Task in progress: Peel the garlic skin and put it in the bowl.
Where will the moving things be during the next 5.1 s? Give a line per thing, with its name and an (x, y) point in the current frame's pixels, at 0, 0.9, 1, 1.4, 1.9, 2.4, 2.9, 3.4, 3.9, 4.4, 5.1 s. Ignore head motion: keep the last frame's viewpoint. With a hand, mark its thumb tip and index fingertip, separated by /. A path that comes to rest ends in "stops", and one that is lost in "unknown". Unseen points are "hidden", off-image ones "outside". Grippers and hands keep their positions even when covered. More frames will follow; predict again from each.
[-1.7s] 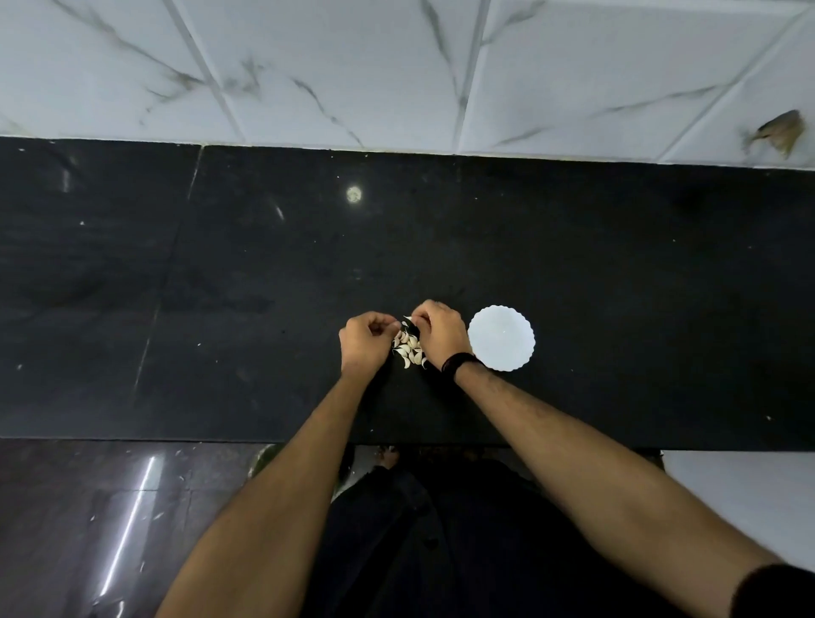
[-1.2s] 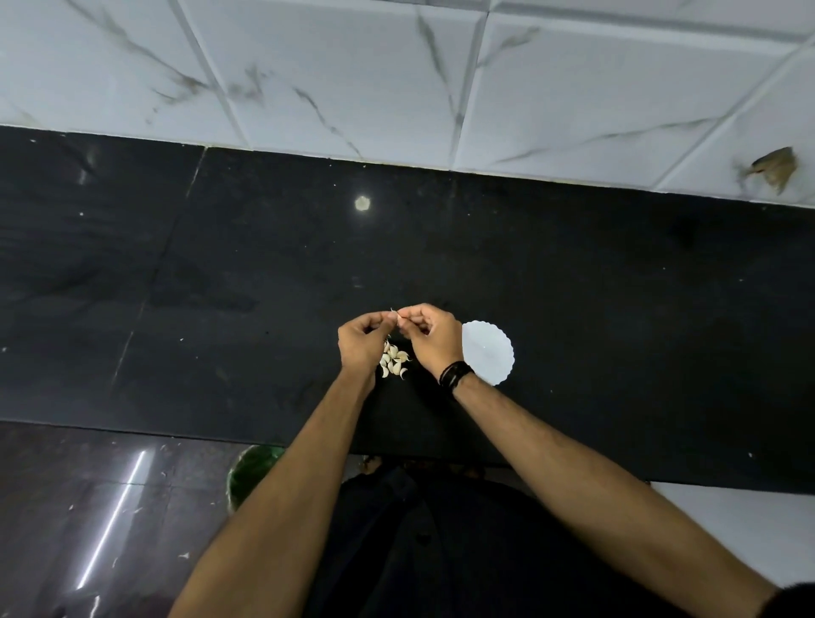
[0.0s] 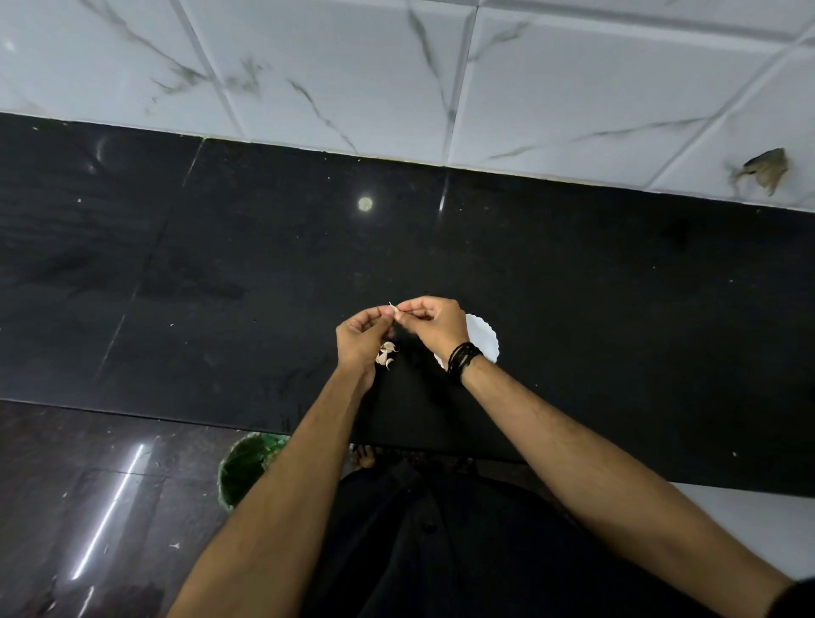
right hand: (394, 315)/(397, 310) (400, 316)/(400, 310) (401, 314)/(400, 308) (403, 316)/(399, 316) (392, 312)/(391, 314) (388, 311)/(393, 306) (399, 312)/(396, 312) (400, 315)/(399, 314) (406, 313)/(404, 317) (407, 315)/(403, 316) (413, 313)/(410, 315)

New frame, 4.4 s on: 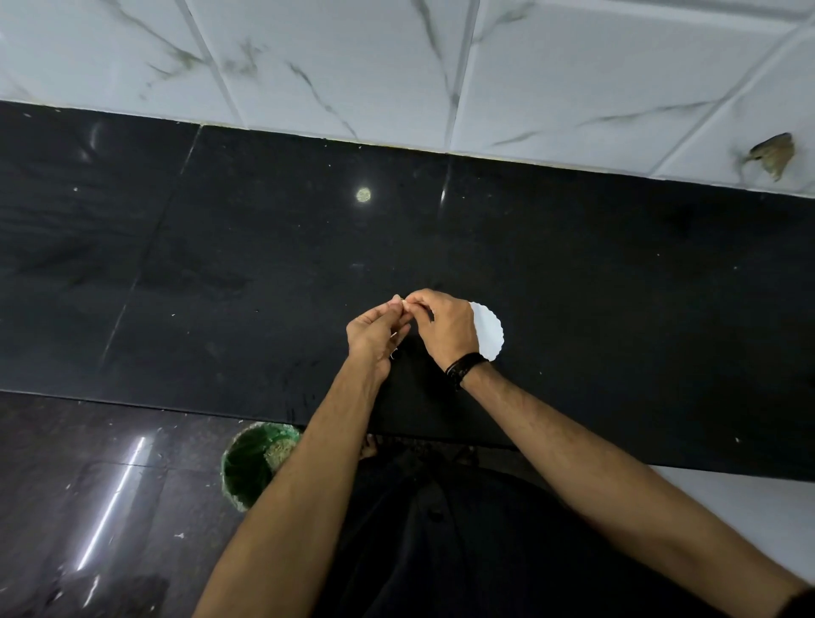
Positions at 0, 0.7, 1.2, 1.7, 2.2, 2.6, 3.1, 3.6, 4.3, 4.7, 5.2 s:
garlic clove: (404, 302) (409, 301) (407, 302) (404, 306) (403, 302) (399, 304) (397, 320) (400, 328) (405, 335) (420, 342) (424, 339)
left hand: (402, 304)/(405, 304) (404, 301)/(409, 308) (400, 299)/(406, 318) (390, 310)/(399, 320) (393, 298)/(402, 312) (385, 298)/(400, 315) (387, 313)/(398, 332) (388, 325)/(401, 339) (392, 331)/(404, 348) (408, 337)/(412, 354) (413, 338)/(415, 353)
right hand: (412, 303)/(408, 304) (418, 301)/(415, 303) (416, 304)/(411, 308) (412, 307)/(407, 310) (419, 304)/(414, 307) (419, 309)/(416, 314) (436, 361)/(426, 353) (434, 367)/(427, 350) (433, 375)/(433, 359) (432, 346)/(426, 343) (432, 346)/(425, 347)

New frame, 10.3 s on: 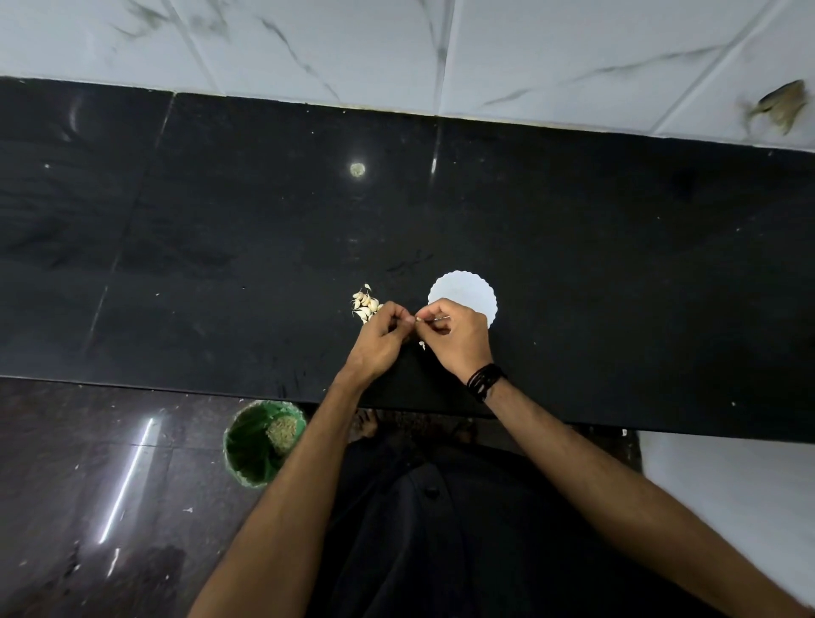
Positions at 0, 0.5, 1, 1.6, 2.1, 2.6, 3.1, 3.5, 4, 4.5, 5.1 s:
garlic clove: (418, 319) (428, 321) (438, 325) (433, 330) (431, 329) (427, 325) (425, 328) (428, 325) stops
left hand: (409, 318)/(410, 325) (419, 331)/(413, 330) (418, 353)/(415, 345) (426, 327)/(425, 325) (425, 330)/(428, 333) (418, 329)/(425, 332) (421, 329)/(423, 337) (421, 323)/(431, 332) (413, 319)/(416, 324) (406, 314)/(411, 317) (402, 329)/(419, 323)
right hand: (416, 323)/(419, 318) (431, 323)/(426, 315) (440, 330)/(437, 320) (432, 333)/(432, 325) (439, 333)/(435, 325) (439, 330)/(430, 324) (432, 332)/(427, 327) (433, 324)/(430, 317) (423, 321)/(426, 316) (430, 325)/(435, 311) (434, 326)/(440, 313)

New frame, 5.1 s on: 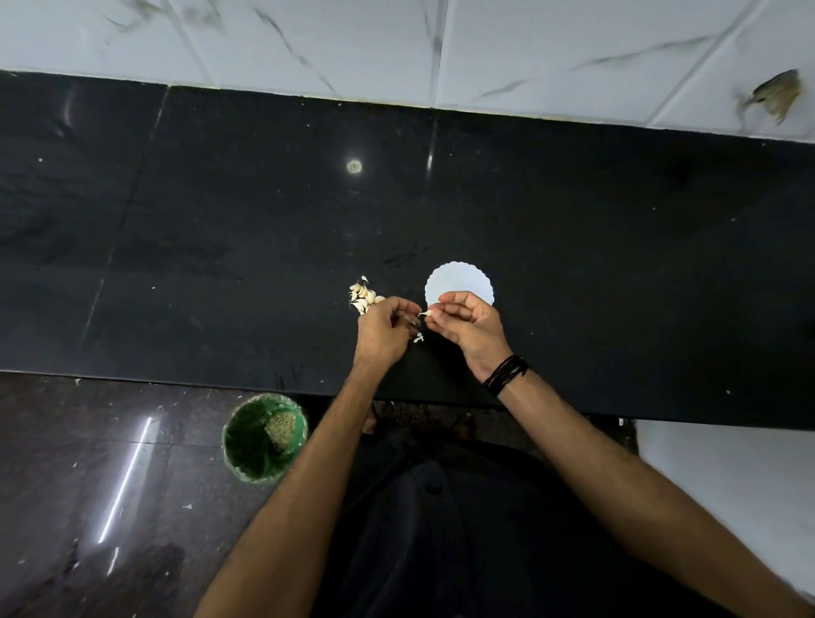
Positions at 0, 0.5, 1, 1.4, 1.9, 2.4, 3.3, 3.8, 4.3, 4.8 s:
left hand: (399, 320)/(416, 313) (420, 319)/(425, 319) (414, 315)/(423, 318) (413, 316)/(420, 319) (423, 311)/(424, 310) (419, 312)/(425, 313) (412, 303)/(420, 306) (415, 307)/(426, 306) (420, 307)/(428, 311) (420, 313)/(430, 312)
right hand: (431, 316)/(437, 303) (430, 319)/(436, 307) (428, 320)/(434, 308) (428, 317)/(429, 304) (432, 316)/(439, 294) (431, 317)/(443, 295) (431, 311)/(448, 280) (436, 310)/(454, 278) (435, 313)/(451, 280) (436, 312)/(443, 289)

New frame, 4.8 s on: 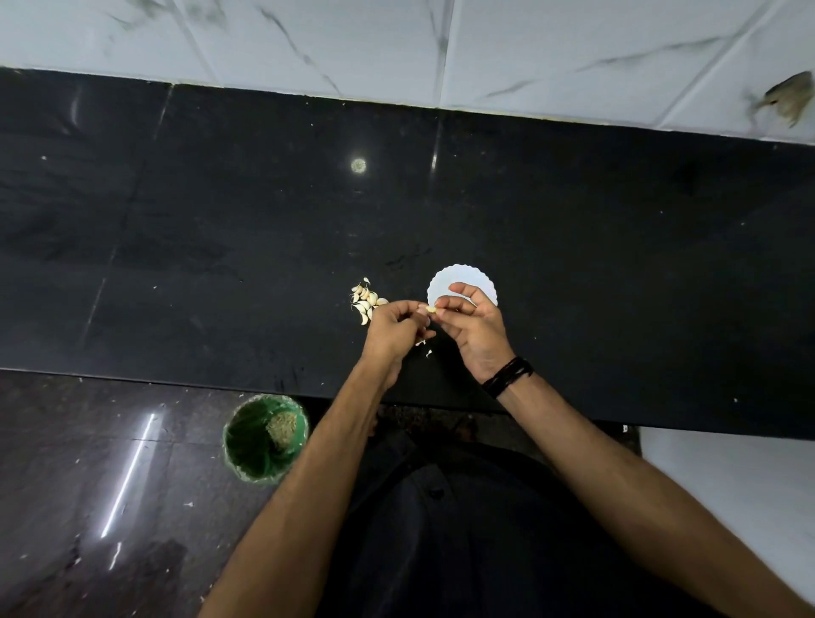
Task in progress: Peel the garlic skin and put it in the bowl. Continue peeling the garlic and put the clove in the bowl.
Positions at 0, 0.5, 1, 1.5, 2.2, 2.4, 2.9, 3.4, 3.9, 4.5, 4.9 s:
garlic clove: (430, 308) (420, 306) (420, 309) (432, 313) (456, 312) (460, 307) (454, 295) stops
garlic clove: hidden hidden hidden hidden hidden hidden hidden hidden (377, 311) (372, 310) (365, 297)
left hand: (422, 316)/(433, 315) (410, 310)/(419, 310) (410, 310)/(420, 312) (399, 311)/(404, 310) (408, 338)/(410, 325) (401, 334)/(411, 320) (407, 325)/(409, 334) (380, 334)/(371, 330) (355, 312)/(344, 322) (347, 312)/(340, 310) (359, 301)/(360, 300)
right hand: (439, 316)/(446, 292) (422, 310)/(422, 303) (425, 310)/(422, 299) (433, 314)/(433, 304) (461, 316)/(466, 299) (470, 310)/(468, 291) (466, 295)/(461, 287) (396, 314)/(384, 303) (381, 318)/(377, 312) (372, 312)/(379, 314) (361, 304)/(370, 302)

